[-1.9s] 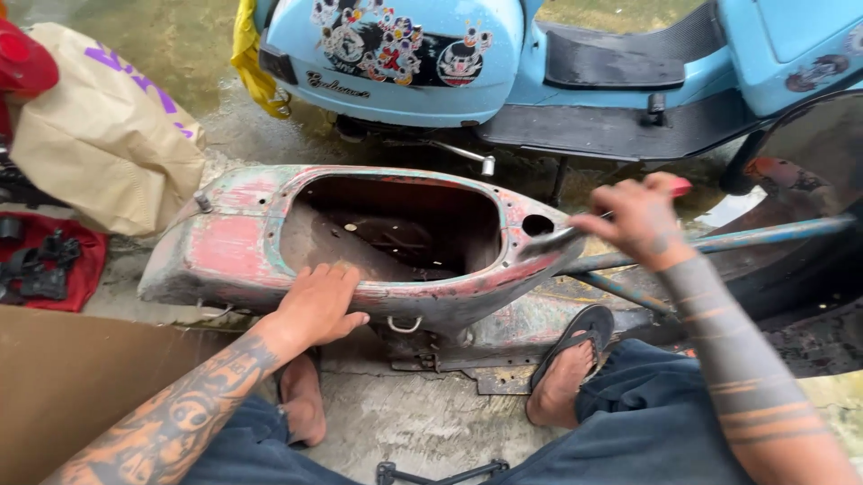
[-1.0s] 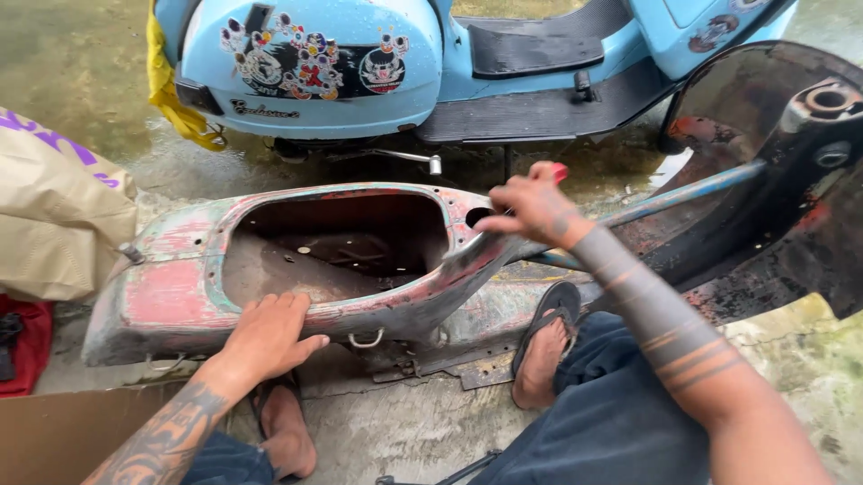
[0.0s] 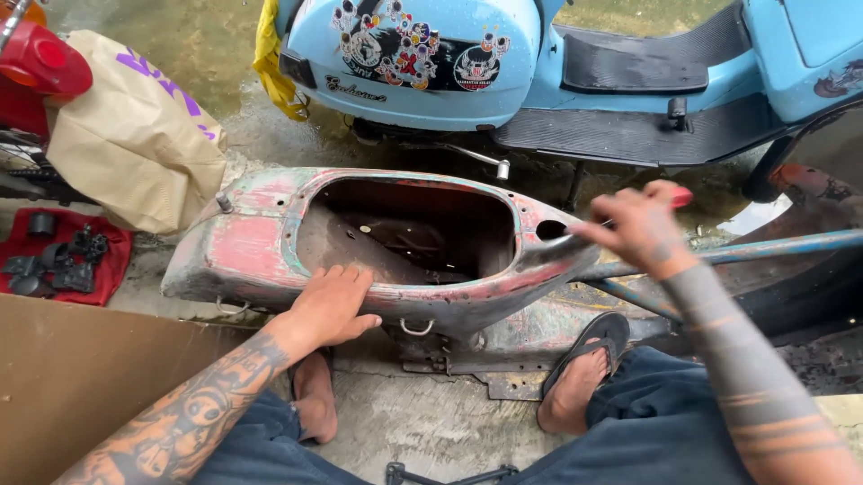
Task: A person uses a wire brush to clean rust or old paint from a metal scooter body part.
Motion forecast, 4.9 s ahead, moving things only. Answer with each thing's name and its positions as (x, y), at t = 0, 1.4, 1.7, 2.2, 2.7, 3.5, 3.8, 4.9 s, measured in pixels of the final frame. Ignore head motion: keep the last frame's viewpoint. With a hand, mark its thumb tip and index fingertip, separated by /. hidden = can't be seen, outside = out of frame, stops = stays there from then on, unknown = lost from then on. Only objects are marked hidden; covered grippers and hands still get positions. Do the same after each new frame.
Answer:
wire brush with red handle: (607, 225) (630, 211) (609, 216) (620, 217) (572, 247) (569, 240) (563, 243) (560, 243)
right hand: (571, 231)/(602, 226) (603, 210)/(631, 207) (581, 217)/(610, 214) (589, 215)/(620, 212) (546, 255)/(572, 250) (548, 236)/(577, 234) (543, 244)/(567, 247) (540, 254)/(563, 245)

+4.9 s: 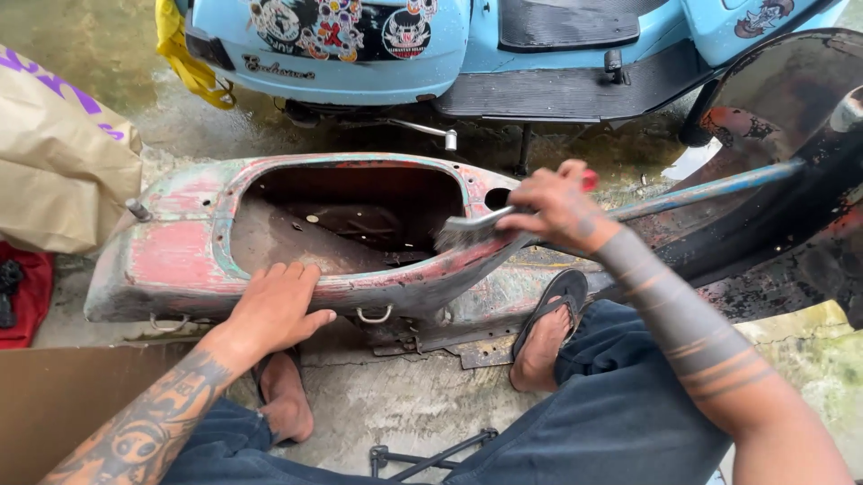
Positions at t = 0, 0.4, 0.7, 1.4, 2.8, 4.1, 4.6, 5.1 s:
wire brush with red handle: (515, 210) (507, 217) (528, 204) (506, 209) (565, 182) (519, 188) (515, 210) (559, 207)
right hand: (497, 224)/(518, 212) (485, 236)/(508, 221) (502, 225)/(531, 210) (483, 226)/(507, 207) (532, 200)/(563, 191) (491, 206)/(521, 192) (489, 229)/(516, 213) (523, 223)/(551, 211)

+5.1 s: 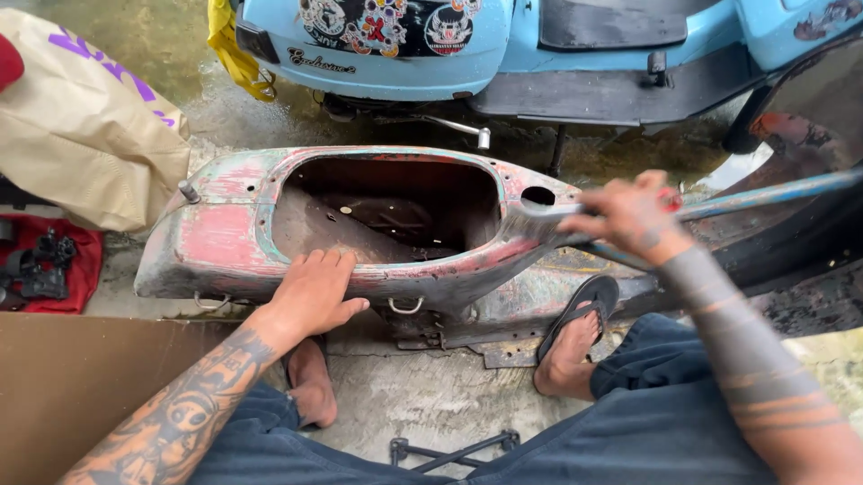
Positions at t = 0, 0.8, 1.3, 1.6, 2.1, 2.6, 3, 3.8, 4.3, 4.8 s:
wire brush with red handle: (599, 213) (627, 180) (575, 162) (541, 153) (609, 167) (535, 151) (604, 168) (538, 154) (594, 163) (513, 146)
right hand: (560, 227)/(590, 216) (593, 192)/(624, 188) (537, 171)/(567, 167) (510, 159)/(538, 157) (570, 181)/(598, 179) (502, 164)/(530, 157) (563, 184)/(598, 181) (510, 167)/(533, 160) (557, 179)/(585, 174) (482, 160)/(510, 152)

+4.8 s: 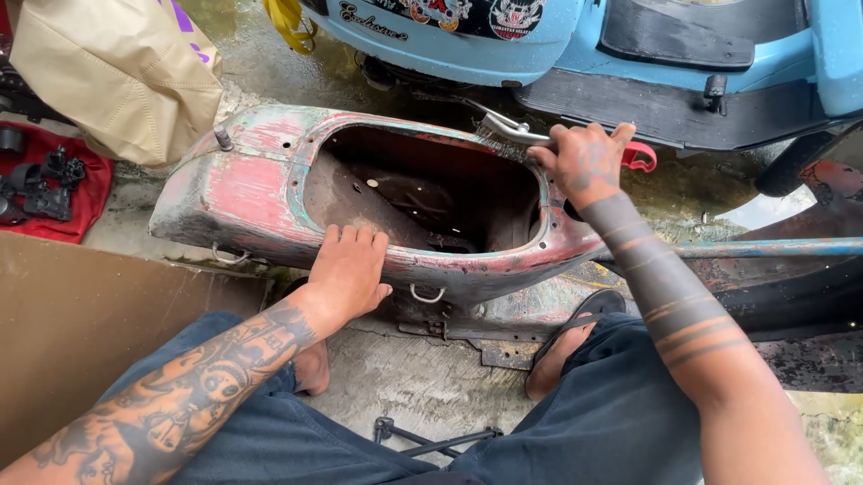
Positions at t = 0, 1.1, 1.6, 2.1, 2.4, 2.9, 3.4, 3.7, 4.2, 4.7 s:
wire brush with red handle: (564, 143) (567, 141) (652, 196) (582, 145) (588, 152) (680, 238) (628, 283) (487, 333) (516, 332) (536, 305)
left hand: (386, 288)/(373, 243) (392, 287)/(372, 239) (392, 288)/(372, 238) (394, 264)/(375, 242) (399, 273)/(375, 241) (391, 256)/(370, 241) (396, 279)/(381, 243) (409, 282)/(390, 245) (406, 291)/(387, 254) (405, 291)/(389, 253)
right hand: (528, 151)/(559, 148) (534, 146)/(562, 145) (613, 197)/(647, 207) (545, 149)/(578, 153) (551, 162)/(582, 161) (634, 233)/(664, 244) (627, 277)/(616, 288) (489, 322)/(484, 325) (510, 325)/(511, 330) (530, 296)/(533, 304)

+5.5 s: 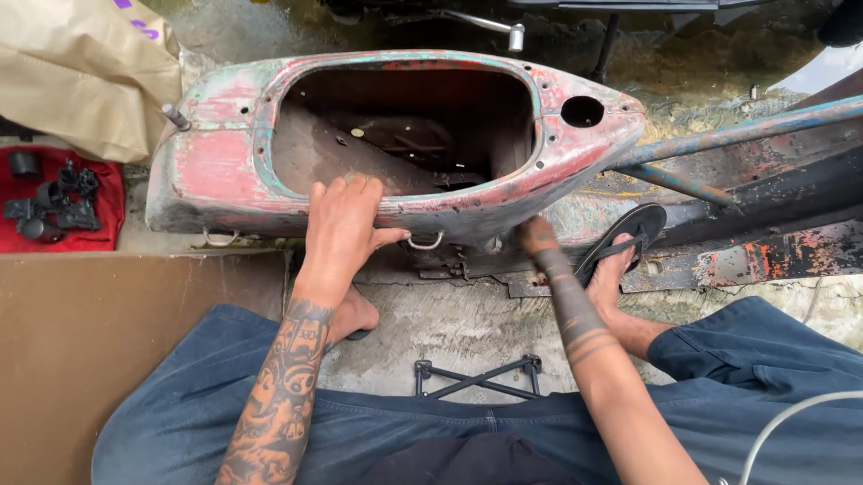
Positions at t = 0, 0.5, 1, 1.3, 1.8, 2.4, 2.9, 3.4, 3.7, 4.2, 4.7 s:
wire brush with red handle: (534, 240) (510, 304) (478, 257) (504, 261) (516, 277) (505, 246) (509, 266) (517, 295) (478, 216) (469, 211) (487, 229)
left hand: (402, 238)/(375, 204) (398, 233)/(371, 195) (363, 220)/(339, 191) (368, 218)/(342, 192) (371, 210)/(344, 183) stops
right hand: (530, 215)/(533, 223) (497, 298)/(502, 302) (467, 254)/(477, 240) (490, 262)/(496, 264) (505, 275)/(518, 263) (494, 250)/(501, 246) (499, 269)/(507, 269) (506, 295)/(519, 299) (468, 218)/(480, 221) (461, 218)/(470, 221) (480, 238)/(494, 244)

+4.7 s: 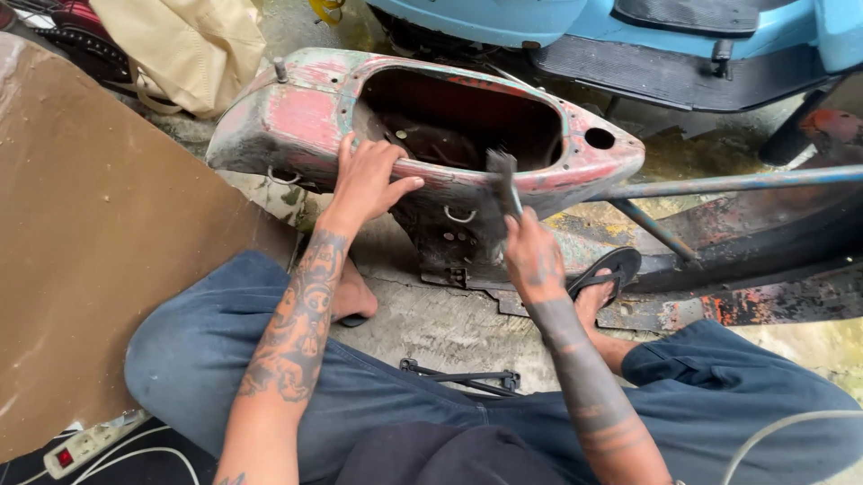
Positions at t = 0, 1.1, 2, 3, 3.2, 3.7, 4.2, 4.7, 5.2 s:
wire brush with red handle: (514, 216) (523, 197) (673, 156) (643, 139) (610, 152) (625, 147) (611, 175) (654, 163) (639, 161)
left hand: (420, 184)/(402, 161) (401, 202)/(396, 175) (393, 198)/(388, 171) (407, 215)/(384, 181) (410, 213)/(389, 187) stops
right hand: (508, 220)/(516, 230) (504, 200)/(513, 200) (634, 146)/(655, 159) (622, 138)/(632, 138) (599, 150)/(603, 152) (599, 143)/(609, 150) (598, 170)/(598, 182) (637, 160)/(639, 171) (620, 157)/(623, 167)

